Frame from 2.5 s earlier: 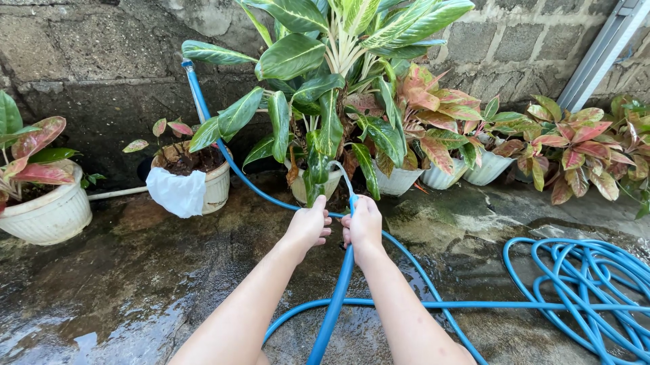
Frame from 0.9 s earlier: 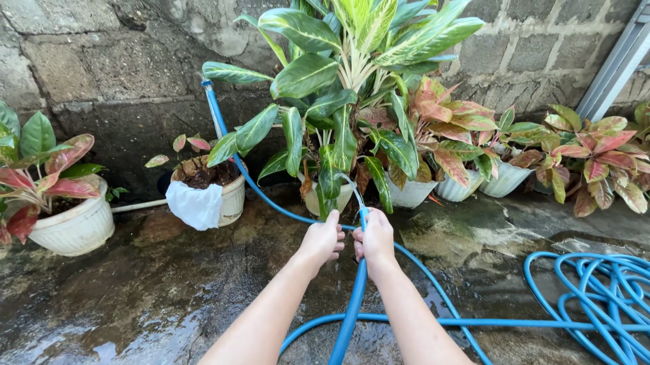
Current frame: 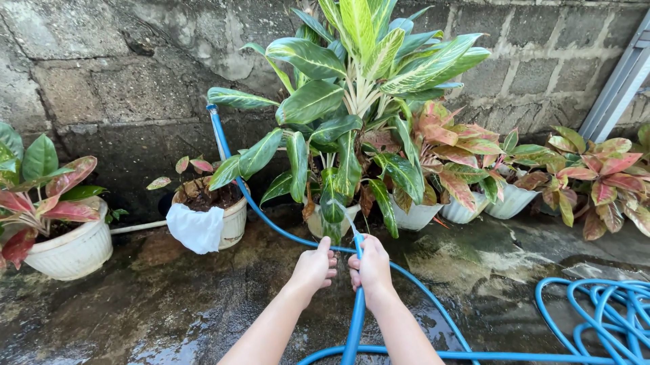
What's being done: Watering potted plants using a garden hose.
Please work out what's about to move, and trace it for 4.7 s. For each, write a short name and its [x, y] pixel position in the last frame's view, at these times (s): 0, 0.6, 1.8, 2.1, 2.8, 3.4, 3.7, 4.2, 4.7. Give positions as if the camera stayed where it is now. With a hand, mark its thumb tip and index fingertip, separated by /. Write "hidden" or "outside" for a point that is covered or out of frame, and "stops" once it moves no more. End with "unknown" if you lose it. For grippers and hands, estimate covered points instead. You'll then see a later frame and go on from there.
right hand: [365, 240]/[355, 238] [372, 238]/[360, 234] [379, 237]/[368, 232] [379, 237]/[369, 232] [379, 238]/[369, 232] [382, 236]/[371, 232] [385, 235]/[373, 231] [378, 237]/[366, 231] [382, 236]/[372, 230]

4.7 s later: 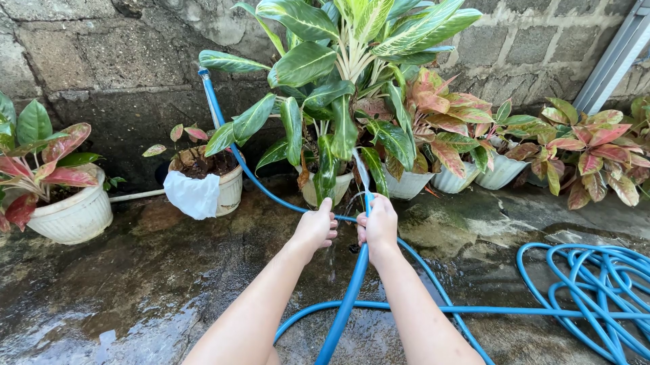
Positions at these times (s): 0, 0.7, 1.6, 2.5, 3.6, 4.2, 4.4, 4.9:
right hand: [376, 199]/[366, 194] [373, 200]/[362, 196] [371, 200]/[360, 195] [364, 202]/[352, 199] [371, 200]/[360, 195] [374, 199]/[362, 195] [368, 200]/[357, 197] [375, 199]/[362, 194]

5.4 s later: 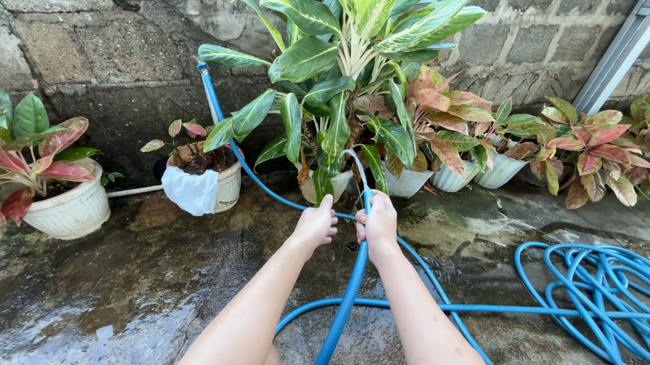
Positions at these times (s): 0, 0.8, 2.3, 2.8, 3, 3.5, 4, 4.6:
left hand: [329, 198]/[334, 216] [329, 198]/[333, 215] [324, 203]/[331, 223] [317, 197]/[331, 219] [315, 196]/[328, 218] [322, 215]/[322, 204] [317, 212]/[322, 205] [316, 201]/[321, 201]

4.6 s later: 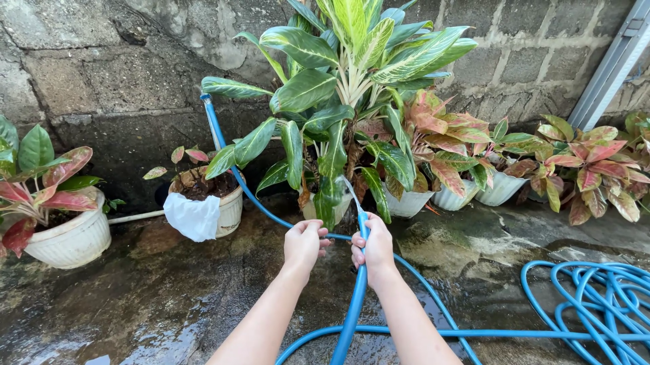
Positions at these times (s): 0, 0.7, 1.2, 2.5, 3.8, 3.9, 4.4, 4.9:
blue garden hose: [362, 282] [361, 281] [360, 279] [356, 249] [356, 259] stops
left hand: [316, 223]/[321, 223] [315, 219]/[323, 226] [315, 219]/[324, 226] [300, 198]/[309, 211] [312, 198]/[324, 214] [312, 199]/[323, 214] [306, 206]/[315, 220] [308, 209]/[318, 223]
right hand: [370, 220]/[357, 213] [370, 220]/[357, 213] [367, 218]/[355, 211] [361, 189]/[352, 184] [362, 198]/[352, 192] [360, 198]/[350, 194] [367, 196]/[358, 189] [369, 196]/[360, 190]

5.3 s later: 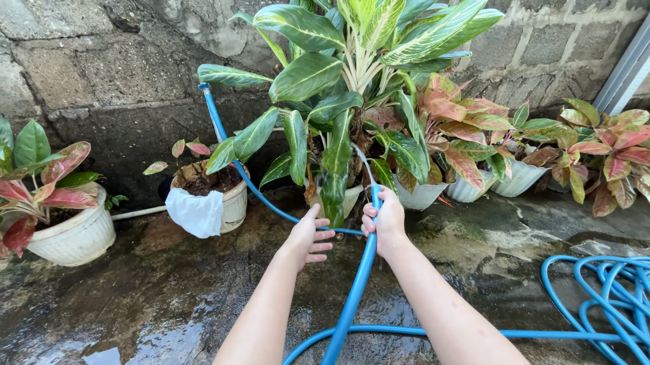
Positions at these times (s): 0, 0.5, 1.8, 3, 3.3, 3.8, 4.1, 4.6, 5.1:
blue garden hose: [369, 255] [362, 260] [328, 276] [335, 277] [338, 277] [344, 272] stops
left hand: [317, 207]/[327, 221] [318, 208]/[328, 222] [303, 221]/[314, 241] [332, 203]/[336, 232] [349, 205]/[355, 226] [324, 202]/[337, 228] [319, 204]/[343, 219] stops
right hand: [382, 192]/[372, 185] [367, 195]/[356, 191] [330, 213]/[319, 211] [345, 212]/[337, 208] [354, 208]/[341, 213] [354, 209]/[343, 203] [359, 208]/[346, 203] [360, 208]/[347, 203] [364, 207]/[354, 199]

